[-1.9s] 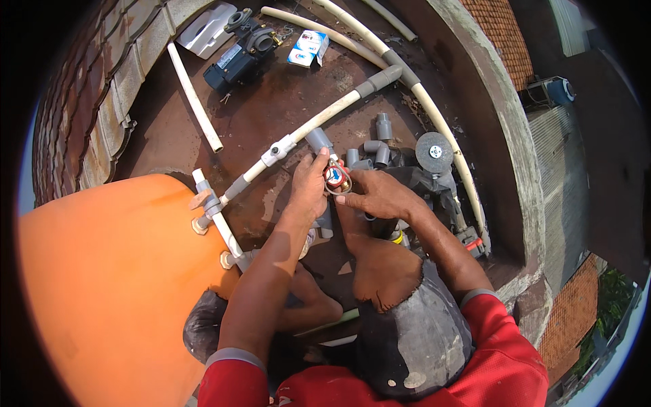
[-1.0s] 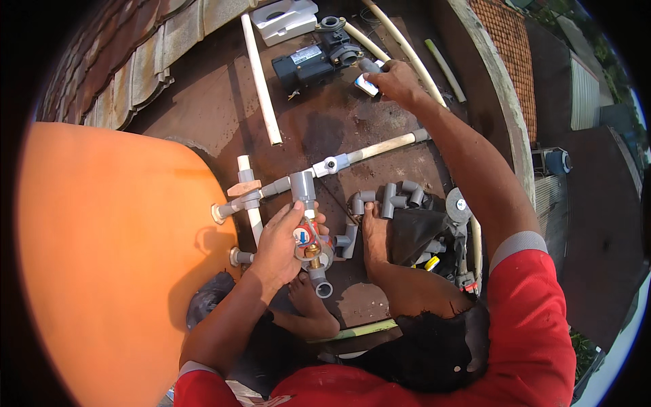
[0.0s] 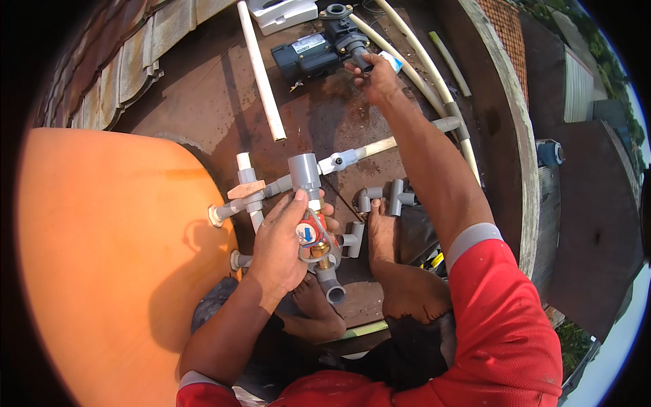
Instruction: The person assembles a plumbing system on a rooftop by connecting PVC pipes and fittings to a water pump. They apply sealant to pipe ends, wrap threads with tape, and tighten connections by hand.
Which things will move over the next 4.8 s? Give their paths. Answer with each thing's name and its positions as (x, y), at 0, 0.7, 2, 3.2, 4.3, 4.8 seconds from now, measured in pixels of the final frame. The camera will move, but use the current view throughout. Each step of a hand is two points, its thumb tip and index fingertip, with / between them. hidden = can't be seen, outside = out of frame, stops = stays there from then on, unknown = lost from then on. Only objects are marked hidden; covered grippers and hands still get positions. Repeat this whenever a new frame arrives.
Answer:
red and brass flow switch with gray PVC fittings: (311, 231) hidden (318, 228) (317, 226) (328, 237) (348, 264)
right hand: (376, 49)/(360, 54) (356, 56)/(356, 62) (374, 53)/(356, 62) (369, 54)/(354, 61) (354, 69)/(348, 74) (364, 190)/(353, 173)

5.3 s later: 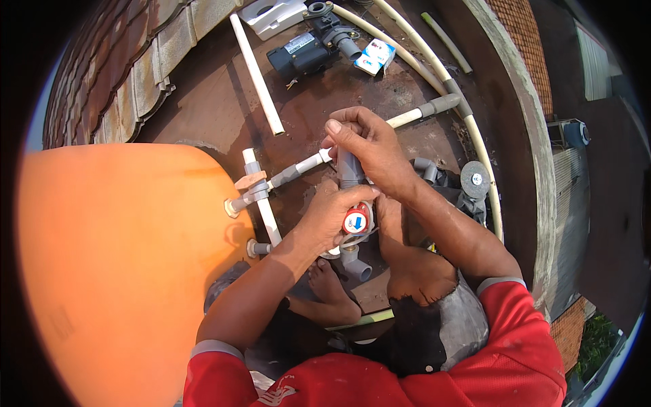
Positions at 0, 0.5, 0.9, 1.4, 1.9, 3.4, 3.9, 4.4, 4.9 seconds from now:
red and brass flow switch with gray PVC fittings: (355, 219) (393, 107) (380, 101) (399, 117) (408, 123) (433, 133) (406, 107) (444, 156) (439, 147)
left hand: (372, 187)/(369, 197) (361, 65)/(386, 81) (332, 61)/(364, 64) (334, 43)/(342, 51) (342, 39)/(340, 49) (342, 40)/(344, 46) (331, 40)/(339, 47) (331, 45)/(344, 49) (323, 51)/(344, 51)
right hand: (334, 122)/(331, 127) (390, 130)/(386, 130) (382, 122)/(380, 119) (397, 142)/(395, 138) (406, 148)/(404, 141) (424, 155)/(421, 153) (401, 131)/(399, 131) (437, 176)/(435, 169) (431, 163)/(432, 158)

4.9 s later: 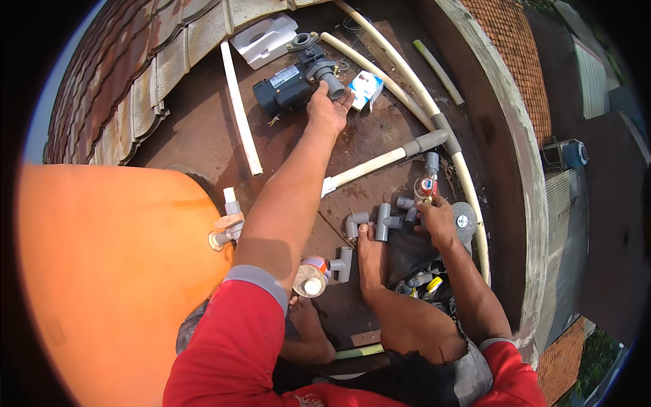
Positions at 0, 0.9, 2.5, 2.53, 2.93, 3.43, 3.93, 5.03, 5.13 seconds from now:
gray threaded PVC adapter: (332, 86) (334, 85) (379, 248) (391, 262) (394, 265) (262, 324) hidden (289, 322) (389, 294)
white thread seal tape roll: hidden hidden hidden hidden (437, 277) (456, 282) hidden (365, 348) (460, 298)
yellow tape roll cover ring: (434, 284) (434, 284) (434, 284) (435, 283) (436, 277) (456, 283) hidden (343, 368) (435, 311)
left hand: (314, 84)/(335, 84) (320, 76)/(340, 85) (383, 267)/(389, 255) (391, 276)/(402, 264) (400, 278)/(402, 266) (297, 323)/(288, 318) unknown
right hand: (418, 203)/(420, 197) (419, 207)/(418, 204) (441, 283)/(435, 277) (439, 280)/(435, 274) (433, 286)/(437, 282) (454, 286)/(461, 286) unknown

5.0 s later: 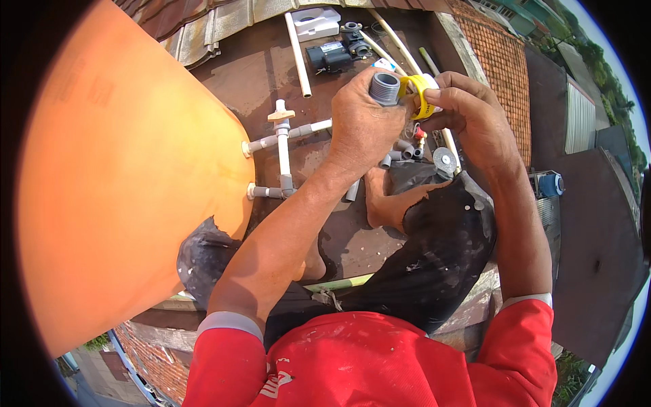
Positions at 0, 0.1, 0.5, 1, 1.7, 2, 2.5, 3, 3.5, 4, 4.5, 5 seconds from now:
gray threaded PVC adapter: (384, 90) (421, 107) (366, 146) (323, 143) (257, 144) (252, 143) (251, 138) (259, 138) stops
white thread seal tape roll: (423, 96) (455, 120) (467, 127) (479, 134) (297, 134) (302, 141) (311, 144) (314, 143) (317, 145) (318, 151) (318, 154) (328, 148)
yellow tape roll cover ring: (417, 97) (444, 121) hidden hidden hidden hidden hidden hidden hidden hidden hidden hidden
left hand: (415, 102)/(404, 88) (443, 123)/(435, 111) (391, 157)/(382, 155) (354, 151)/(346, 147) (270, 126)/(271, 121) (274, 127)/(268, 123) (288, 139)/(271, 133) (295, 144)/(278, 134) (295, 143)/(279, 134) (301, 147)/(283, 138) (299, 148)/(278, 137) (286, 141)/(276, 137)
right hand: (430, 94)/(422, 98) (461, 119)/(451, 121) (439, 210)/(444, 213) (473, 146)/(475, 150) (312, 155)/(298, 138) (313, 156)/(301, 142) (316, 155)/(316, 147) (314, 159)/(320, 148) (316, 162)/(320, 151) (313, 170)/(322, 162) (316, 175)/(327, 162) (332, 162)/(336, 154)

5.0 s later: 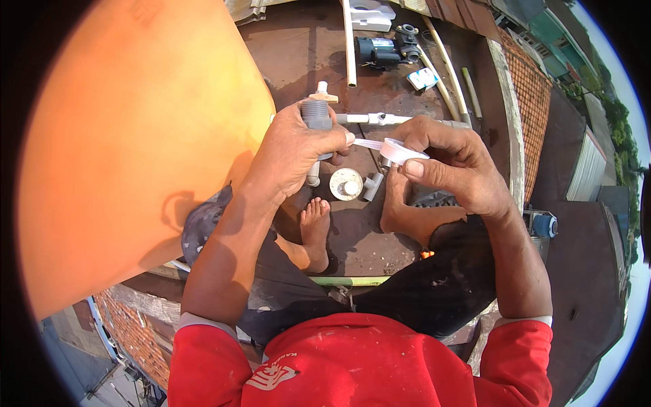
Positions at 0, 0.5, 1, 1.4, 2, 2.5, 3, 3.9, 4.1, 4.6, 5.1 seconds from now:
gray threaded PVC adapter: (317, 122) (351, 151) (362, 180) (361, 186) (368, 203) (380, 201) (352, 154) (324, 121) (324, 119) (348, 128) (359, 160)
white thread seal tape roll: (404, 154) (437, 177) (417, 195) (416, 200) (413, 199) (424, 173) (392, 127) (398, 143) (388, 155) (401, 148) (384, 113)
left hand: (350, 130)/(337, 123) (353, 173)/(364, 145) (359, 204)/(363, 165) (353, 193)/(367, 162) (380, 188)/(375, 168) (386, 206)/(397, 140) (340, 128)/(360, 110) (303, 96)/(329, 101) (309, 97)/(327, 102) (359, 124)/(356, 119) (368, 165)/(350, 117)
right hand: (407, 169)/(408, 161) (442, 211)/(437, 174) (430, 215)/(416, 186) (415, 224)/(424, 204) (413, 226)/(416, 202) (435, 183)/(418, 181) (415, 110)/(393, 114) (385, 162)/(406, 147) (381, 182)/(399, 164) (406, 174)/(397, 150) (392, 113)/(376, 126)

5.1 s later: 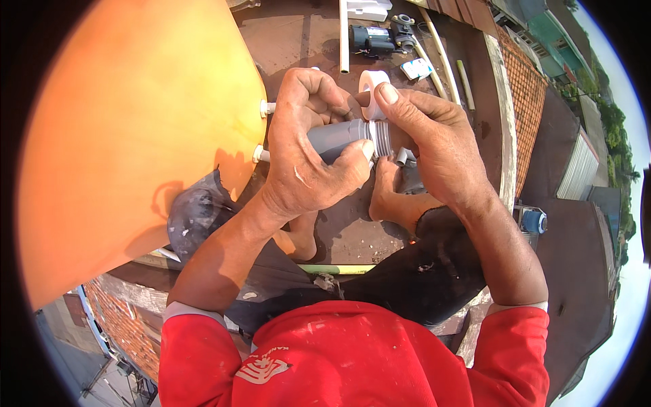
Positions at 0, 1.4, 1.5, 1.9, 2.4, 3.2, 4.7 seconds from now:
gray threaded PVC adapter: (348, 139) (331, 114) (343, 124) (334, 122) (349, 145) (341, 146) (365, 162)
white thread seal tape roll: (374, 94) (353, 158) (381, 101) (343, 153) (389, 78) (374, 100) (428, 101)
left hand: (357, 145)/(339, 95) (330, 90)/(314, 109) (338, 95)/(323, 112) (331, 95)/(316, 112) (341, 111)/(323, 128) (342, 92)/(328, 128) (392, 175)/(361, 137)
right hand: (383, 93)/(366, 107) (347, 195)/(331, 163) (401, 113)/(354, 92) (352, 149)/(335, 151) (412, 62)/(367, 69) (400, 85)/(361, 90) (467, 87)/(405, 82)

